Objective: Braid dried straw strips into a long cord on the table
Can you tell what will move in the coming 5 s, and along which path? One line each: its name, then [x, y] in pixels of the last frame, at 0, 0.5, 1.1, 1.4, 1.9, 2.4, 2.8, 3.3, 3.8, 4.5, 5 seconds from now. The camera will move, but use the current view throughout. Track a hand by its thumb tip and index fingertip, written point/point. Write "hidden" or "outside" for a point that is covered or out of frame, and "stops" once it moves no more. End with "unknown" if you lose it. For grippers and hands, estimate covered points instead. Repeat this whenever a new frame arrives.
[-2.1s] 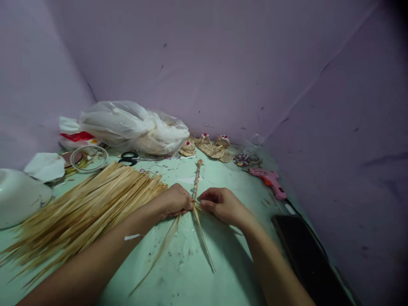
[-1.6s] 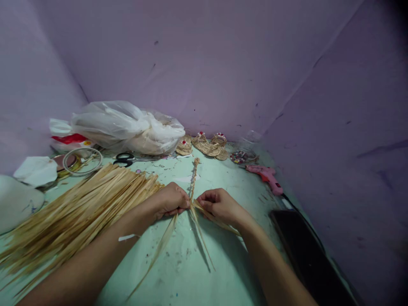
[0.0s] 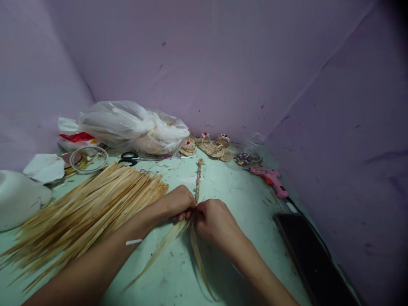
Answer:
left hand: [192, 207]/[191, 215] [192, 210]/[193, 215] [192, 209]/[193, 212] [188, 207]/[187, 212] [187, 208]/[185, 213] [208, 233]/[210, 228] [198, 203]/[197, 195] [195, 209]/[193, 216] [195, 212]/[195, 216] [196, 214]/[189, 217] [187, 215]/[185, 220]
right hand: [199, 216]/[195, 220] [207, 215]/[197, 216] [200, 210]/[199, 215] [195, 206]/[199, 213] [195, 206]/[200, 213] [197, 207]/[196, 207] [196, 205]/[199, 211] [200, 209]/[200, 214] [204, 218]/[201, 219] [201, 207]/[196, 207] [198, 213]/[199, 215]

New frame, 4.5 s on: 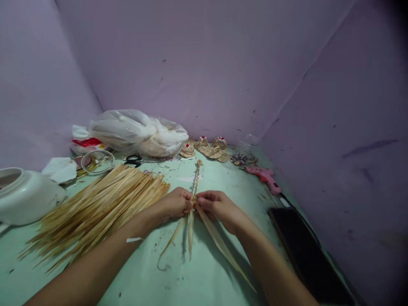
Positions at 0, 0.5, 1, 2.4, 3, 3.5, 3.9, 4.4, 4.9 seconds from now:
left hand: [195, 207]/[189, 209] [187, 209]/[186, 213] [200, 231]/[200, 227] [191, 210]/[191, 213] [192, 209]/[185, 215] [189, 225]/[195, 221] [188, 197]/[188, 196] [187, 212]/[186, 217] [191, 212]/[192, 216]
right hand: [199, 201]/[195, 201] [197, 207]/[198, 208] [195, 208]/[196, 208] [190, 227]/[189, 225] [193, 207]/[192, 213] [192, 207]/[189, 209] [189, 205]/[194, 211] [200, 214]/[195, 217] [190, 231]/[184, 228]

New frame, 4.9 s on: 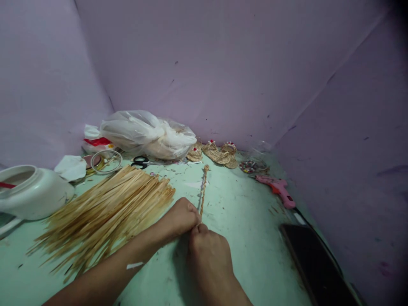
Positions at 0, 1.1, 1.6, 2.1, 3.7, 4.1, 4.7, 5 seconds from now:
dried straw strip: hidden hidden hidden hidden [147, 200] [182, 219] [240, 251] [240, 254]
left hand: [196, 223]/[197, 227] [191, 232]/[192, 232] [196, 211]/[197, 203] [192, 222]/[191, 226] [205, 228]/[205, 226] [194, 227]/[198, 231] [198, 223]/[194, 226] [202, 223]/[195, 227]
right hand: [195, 243]/[188, 239] [196, 221]/[195, 224] [196, 217]/[200, 226] [205, 224]/[201, 229] [163, 184]/[166, 183] unknown

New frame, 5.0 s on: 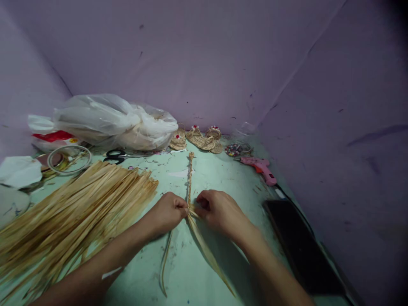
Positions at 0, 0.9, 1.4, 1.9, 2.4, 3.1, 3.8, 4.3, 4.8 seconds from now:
dried straw strip: [226, 237] [225, 248] [224, 247] [223, 246] [222, 245] [217, 236] [211, 228] hidden hidden
right hand: [199, 209]/[198, 208] [195, 216]/[190, 218] [198, 216]/[191, 218] [195, 214]/[193, 219] [193, 217]/[191, 222] [196, 215]/[191, 214] [192, 213]/[192, 213] [196, 217]/[191, 220] [187, 215]/[193, 211]

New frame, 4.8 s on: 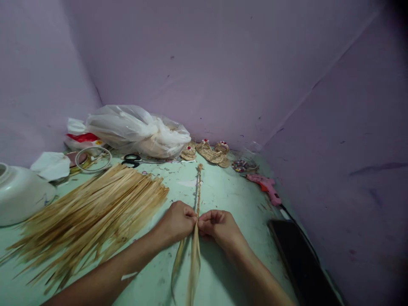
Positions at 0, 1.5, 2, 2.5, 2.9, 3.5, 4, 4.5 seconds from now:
left hand: [194, 222]/[194, 229] [194, 244]/[198, 234] [198, 216]/[196, 204] [196, 225]/[195, 233] [197, 220]/[193, 233] [197, 226]/[191, 233] [194, 231]/[191, 236] [194, 237]/[193, 239]
right hand: [196, 223]/[202, 221] [196, 221]/[192, 221] [197, 222]/[199, 231] [204, 224]/[199, 231] [204, 223]/[201, 231] [197, 249]/[191, 239] [207, 215]/[203, 220] [193, 232]/[189, 237]

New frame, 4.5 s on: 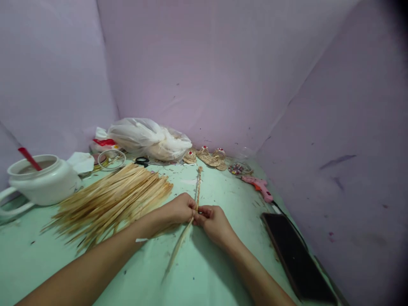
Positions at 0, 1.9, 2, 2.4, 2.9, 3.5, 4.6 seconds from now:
right hand: [194, 216]/[191, 221] [199, 217]/[200, 216] [200, 217]/[200, 216] [198, 212]/[200, 214] [205, 217]/[204, 220] [193, 229]/[198, 233] [196, 219]/[197, 216]

